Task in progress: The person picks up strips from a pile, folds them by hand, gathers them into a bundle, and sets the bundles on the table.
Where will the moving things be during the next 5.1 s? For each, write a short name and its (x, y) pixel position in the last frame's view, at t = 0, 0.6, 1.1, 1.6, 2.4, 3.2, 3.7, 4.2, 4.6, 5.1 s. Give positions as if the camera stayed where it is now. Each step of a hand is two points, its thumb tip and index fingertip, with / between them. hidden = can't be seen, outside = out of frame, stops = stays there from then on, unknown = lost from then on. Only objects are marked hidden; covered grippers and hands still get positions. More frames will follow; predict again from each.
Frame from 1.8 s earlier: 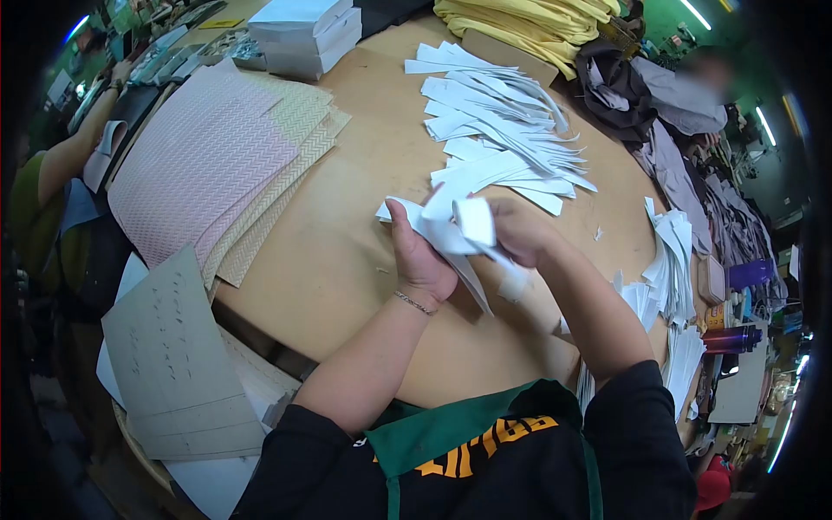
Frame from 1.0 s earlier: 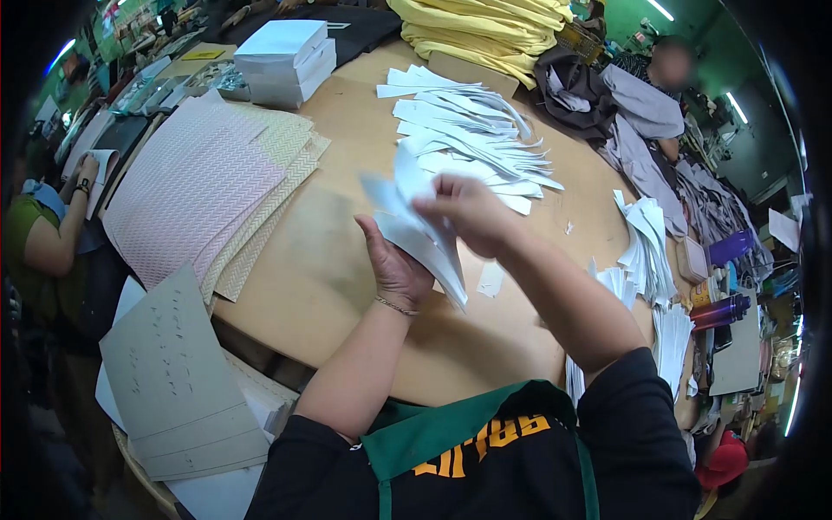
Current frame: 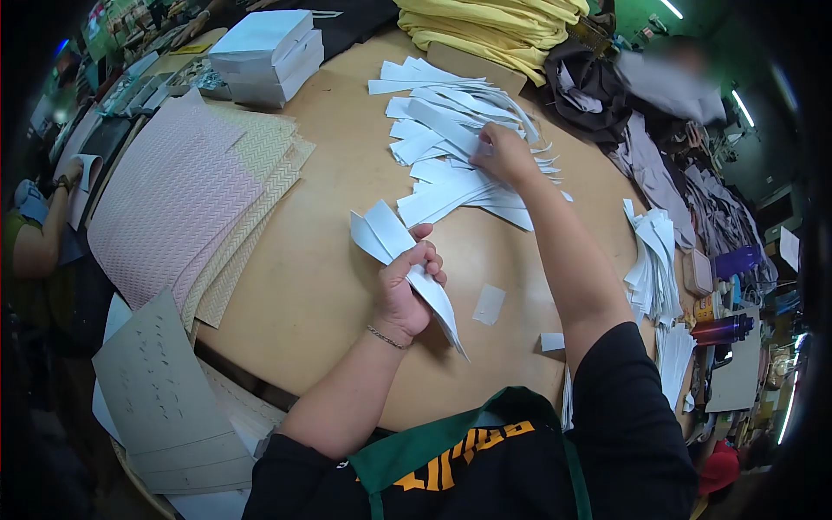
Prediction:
bundle of white strips: (411, 268) (405, 265) (399, 270) (400, 268) (408, 270) (393, 258) (396, 262) (398, 268) (408, 275) (639, 342)
left hand: (425, 246)/(427, 229) (412, 242)/(417, 229) (363, 234)/(402, 217) (390, 242)/(407, 226) (400, 239)/(424, 234) (396, 238)/(405, 233) (399, 241)/(414, 236) (355, 237)/(411, 223) (400, 246)/(408, 241) (630, 279)/(616, 257)
right hand: (475, 160)/(483, 138) (471, 133)/(466, 128) (405, 254)/(406, 244) (480, 164)/(491, 146) (480, 112)/(468, 100) (440, 154)/(422, 132) (443, 112)/(445, 110) (394, 224)/(399, 212) (427, 288)/(429, 242) (630, 398)/(636, 368)

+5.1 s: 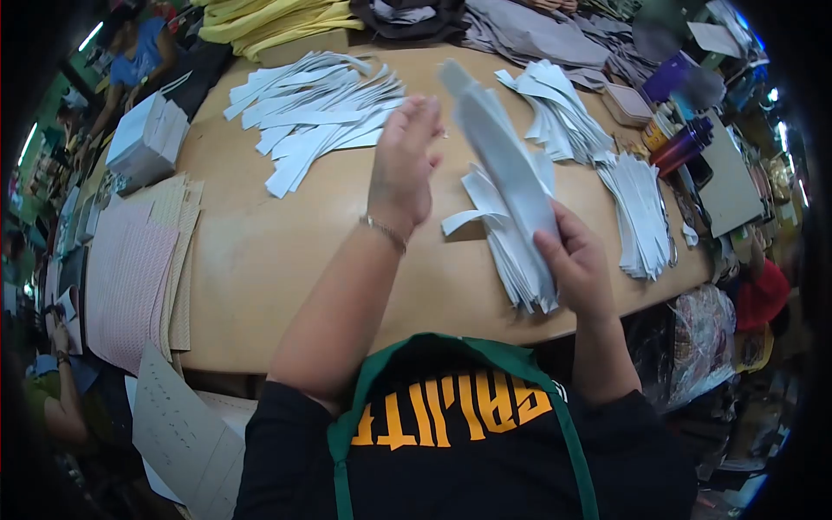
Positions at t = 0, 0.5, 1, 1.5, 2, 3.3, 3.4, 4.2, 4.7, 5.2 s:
bundle of white strips: (510, 169) (536, 216) hidden hidden hidden hidden hidden hidden hidden hidden
bundle of white strips: hidden hidden hidden (302, 112) (321, 104) (254, 226) (253, 226) (249, 224) (254, 220) (264, 219)
left hand: (426, 112)/(427, 108) (510, 230)/(488, 206) (352, 203)/(342, 191) (311, 193)/(312, 187) (289, 190)/(297, 183) (228, 206)/(247, 187) (239, 205)/(251, 192) (222, 212)/(248, 192) (229, 208)/(254, 186) (242, 200)/(259, 187)
right hand: (538, 232)/(534, 200) (539, 239)/(559, 206) (432, 123)/(438, 101) (340, 123)/(334, 100) (345, 112)/(351, 100) (327, 131)/(329, 119) (313, 121)/(321, 112) (343, 145)/(332, 126) (319, 125)/(321, 112) (275, 168)/(282, 153)

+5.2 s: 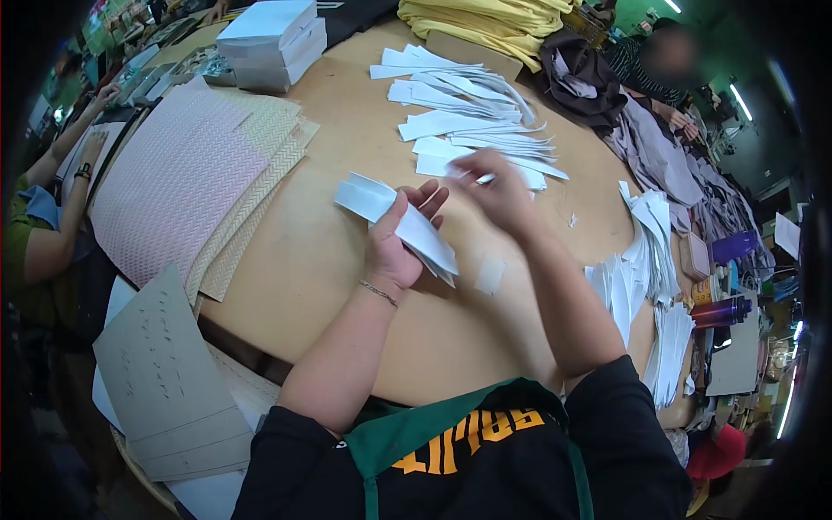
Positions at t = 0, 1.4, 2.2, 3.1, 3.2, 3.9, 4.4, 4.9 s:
bundle of white strips: (406, 224) (403, 224) (422, 235) (405, 228) (405, 232) (492, 316) (499, 341) (565, 363)
left hand: (394, 189)/(413, 184) (402, 193)/(414, 195) (407, 201)/(417, 192) (398, 195)/(408, 190) (394, 195)/(411, 192) (528, 296)/(502, 280) (514, 294)/(496, 274) (580, 352)/(590, 353)
right hand: (448, 180)/(456, 166) (489, 190)/(492, 175) (452, 233)/(455, 223) (506, 166)/(499, 143) (519, 113)/(517, 88) (483, 376)/(494, 323) (529, 391)/(515, 352) (569, 393)/(561, 367)

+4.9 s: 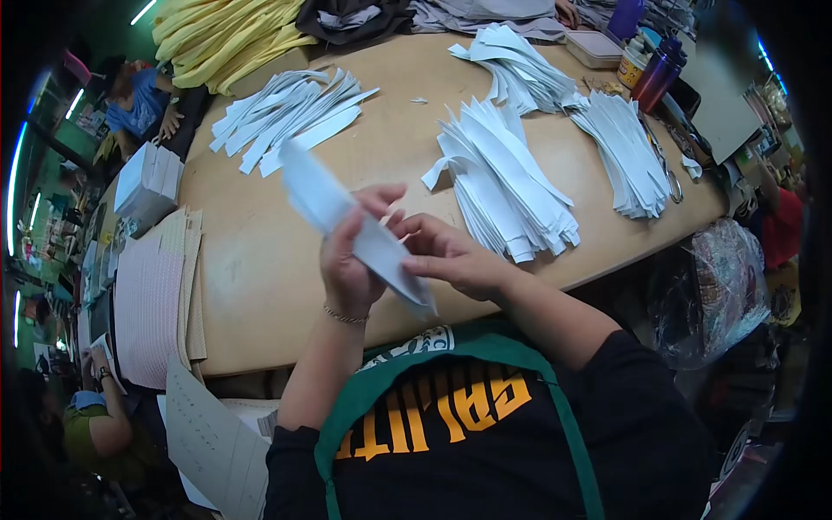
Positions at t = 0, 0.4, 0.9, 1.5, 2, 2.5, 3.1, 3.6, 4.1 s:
bundle of white strips: (361, 231) (501, 157) hidden hidden hidden hidden hidden hidden hidden
bundle of white strips: hidden hidden hidden (298, 146) (250, 199) (246, 222) (257, 219) stops
left hand: (350, 212)/(377, 204) (397, 145)/(374, 141) (293, 195)/(287, 187) (291, 189)/(287, 181) (225, 203)/(252, 179) (227, 214)/(233, 203) (234, 208)/(243, 198) stops
right hand: (408, 255)/(392, 237) (516, 198)/(522, 174) (344, 142)/(338, 121) (313, 150)/(309, 135) (252, 205)/(255, 198) (303, 146)/(305, 137) (351, 118)/(349, 109) (311, 158)/(324, 134) (321, 167)/(315, 153)

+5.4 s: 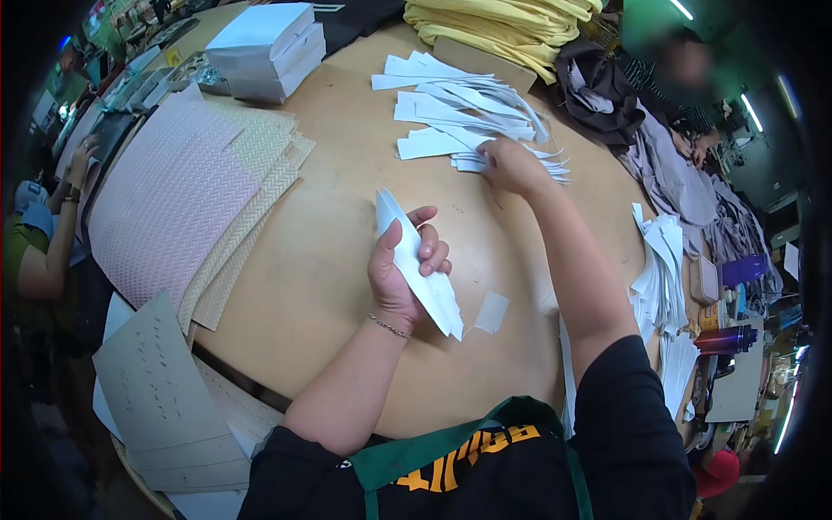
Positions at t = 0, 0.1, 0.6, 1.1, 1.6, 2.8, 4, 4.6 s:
bundle of white strips: (413, 264) (420, 268) (415, 265) (415, 257) (419, 250) (422, 257) stops
left hand: (391, 222)/(430, 214) (399, 225)/(438, 217) (399, 222)/(436, 216) (405, 220)/(428, 213) (423, 223)/(426, 212) (430, 229)/(443, 223) (429, 229)/(443, 225) (439, 231)/(449, 228)
right hand: (487, 171)/(482, 156) (488, 183)/(487, 165) (474, 159)/(484, 134) (478, 160)/(490, 142) (480, 169)/(484, 149) (497, 168)/(498, 151) (487, 178)/(489, 169) (494, 165)/(499, 144)

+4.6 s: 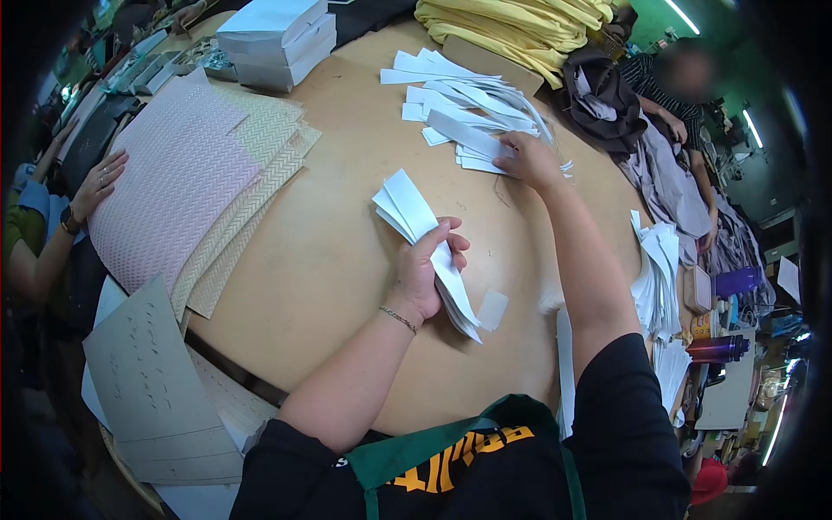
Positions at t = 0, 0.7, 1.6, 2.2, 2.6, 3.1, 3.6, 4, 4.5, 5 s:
bundle of white strips: (432, 247) (431, 248) (483, 376) (504, 396) (560, 427) (606, 379) (614, 368) hidden hidden hidden
large stack of white strips: (566, 364) (566, 364) (566, 364) (566, 364) (566, 364) (603, 380) (602, 377) (598, 377) (578, 372) (578, 372)
left hand: (445, 226)/(454, 224) (445, 224)/(456, 223) (489, 337)/(505, 326) (491, 348)/(518, 342) (576, 404)/(585, 387) (578, 358)/(559, 334) (616, 376)/(604, 348) (577, 353)/(581, 329) (460, 286)/(445, 236) (460, 279)/(446, 238)
right hand: (499, 165)/(505, 144) (510, 143)/(510, 134) (570, 360)/(555, 356) (513, 412)/(536, 363) (537, 473)/(591, 412) (580, 412)/(609, 386) (610, 393)/(635, 365) (628, 391)/(641, 368) (551, 222)/(554, 190) (516, 173)/(507, 154)

